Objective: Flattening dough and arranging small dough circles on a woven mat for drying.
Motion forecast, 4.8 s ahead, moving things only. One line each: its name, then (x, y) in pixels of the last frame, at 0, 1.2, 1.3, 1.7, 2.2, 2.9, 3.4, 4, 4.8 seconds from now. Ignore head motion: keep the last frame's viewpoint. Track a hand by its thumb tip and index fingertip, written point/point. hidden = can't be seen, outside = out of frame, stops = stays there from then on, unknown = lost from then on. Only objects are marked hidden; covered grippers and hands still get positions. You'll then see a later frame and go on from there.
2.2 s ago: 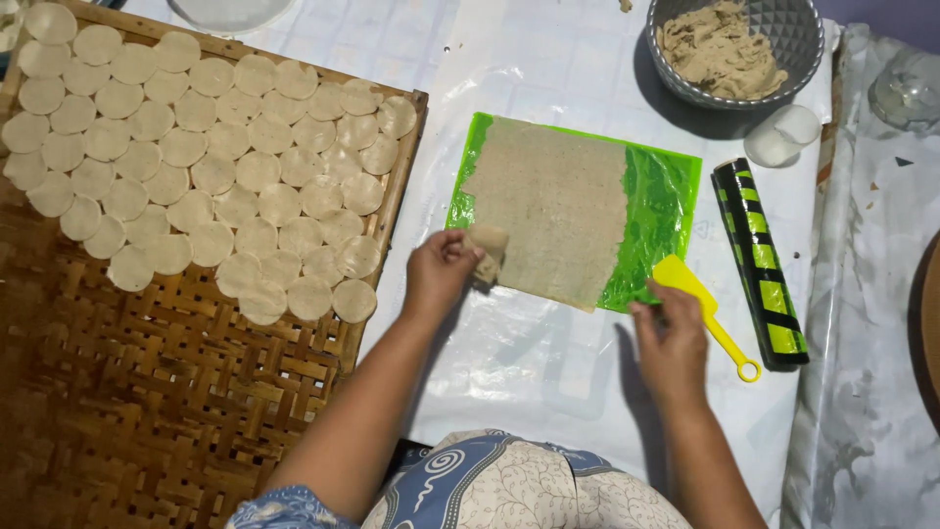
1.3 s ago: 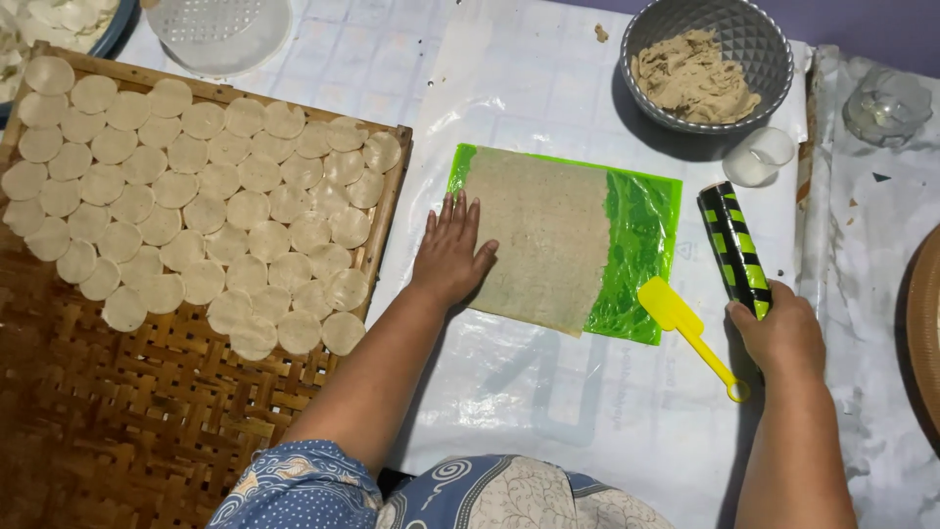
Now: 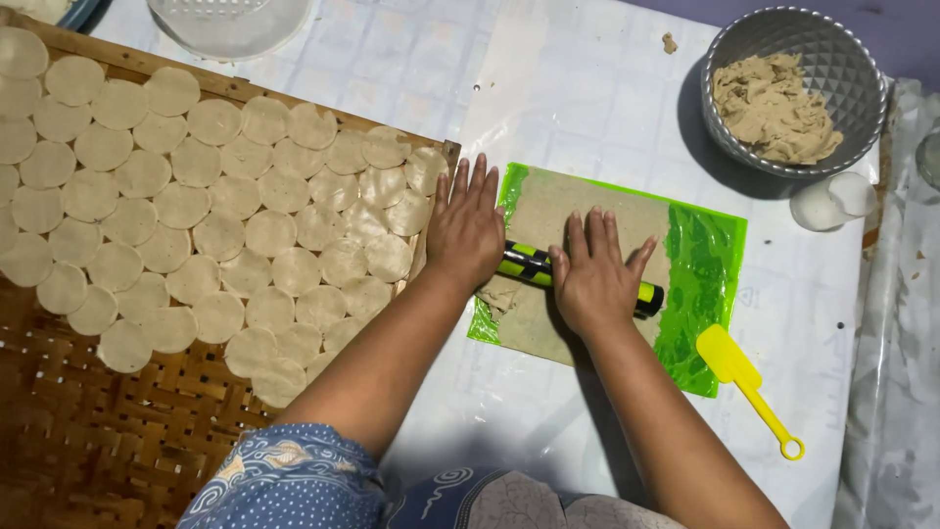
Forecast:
green and black striped rolling pin: (558, 273) (559, 290) (555, 300) (549, 336) (571, 322) (575, 228) (570, 253) (573, 195) (588, 207)
left hand: (499, 207)/(494, 173) (496, 223)/(480, 186) (493, 237)/(478, 198) (478, 313)/(468, 267) (472, 302)/(487, 274) (495, 162)/(483, 119) (510, 186)/(493, 146) (524, 147)/(509, 117) (473, 164)/(463, 125)
right hand: (553, 244)/(576, 217) (559, 248)/(576, 215) (555, 260)/(570, 225) (537, 334)/(554, 285) (571, 343)/(565, 295) (562, 174)/(581, 147) (548, 231)/(571, 199) (558, 149)/(566, 123) (586, 246)/(586, 200)

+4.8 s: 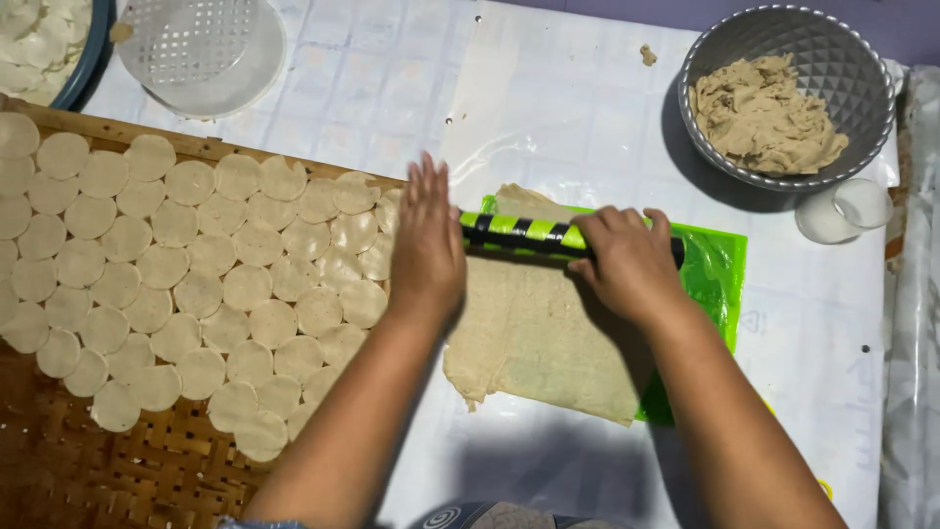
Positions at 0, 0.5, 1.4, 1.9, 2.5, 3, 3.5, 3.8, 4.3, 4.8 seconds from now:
green and black striped rolling pin: (570, 240) (564, 208) (553, 261) (557, 262) (545, 249) (501, 259) (553, 253) (561, 209) (547, 168) (552, 290)
left hand: (450, 203)/(439, 161) (519, 169)/(501, 134) (521, 200)/(518, 193) (503, 195)/(510, 191) (578, 211)/(575, 181) (497, 223)/(490, 190) (497, 257)/(483, 214) (504, 166)/(491, 132) (483, 73)/(474, 49) (498, 226)/(491, 191)
right hand: (578, 270)/(576, 222) (562, 173)/(577, 145) (544, 282)/(539, 235) (564, 280)/(544, 242) (538, 291)/(554, 255) (500, 307)/(492, 266) (559, 272)/(557, 221) (561, 177)/(572, 145) (574, 130)/(587, 144) (568, 317)/(565, 270)

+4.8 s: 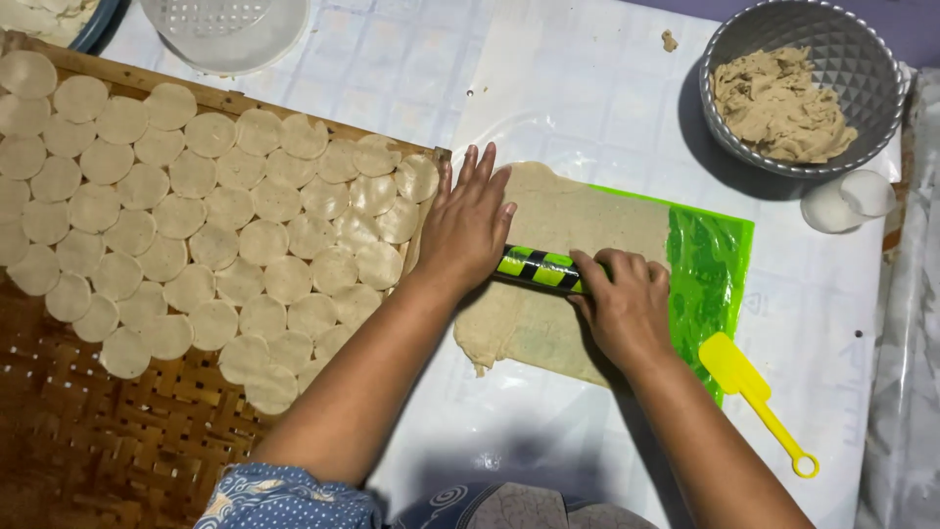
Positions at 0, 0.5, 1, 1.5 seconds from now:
green and black striped rolling pin: (561, 273) (546, 297) (536, 355) (550, 348)
left hand: (512, 206)/(506, 172) (495, 255)/(492, 209) (476, 360)/(475, 313) (490, 347)/(483, 317)
right hand: (574, 302)/(574, 255) (569, 264)/(578, 234) (549, 364)/(563, 310) (580, 374)/(566, 324)

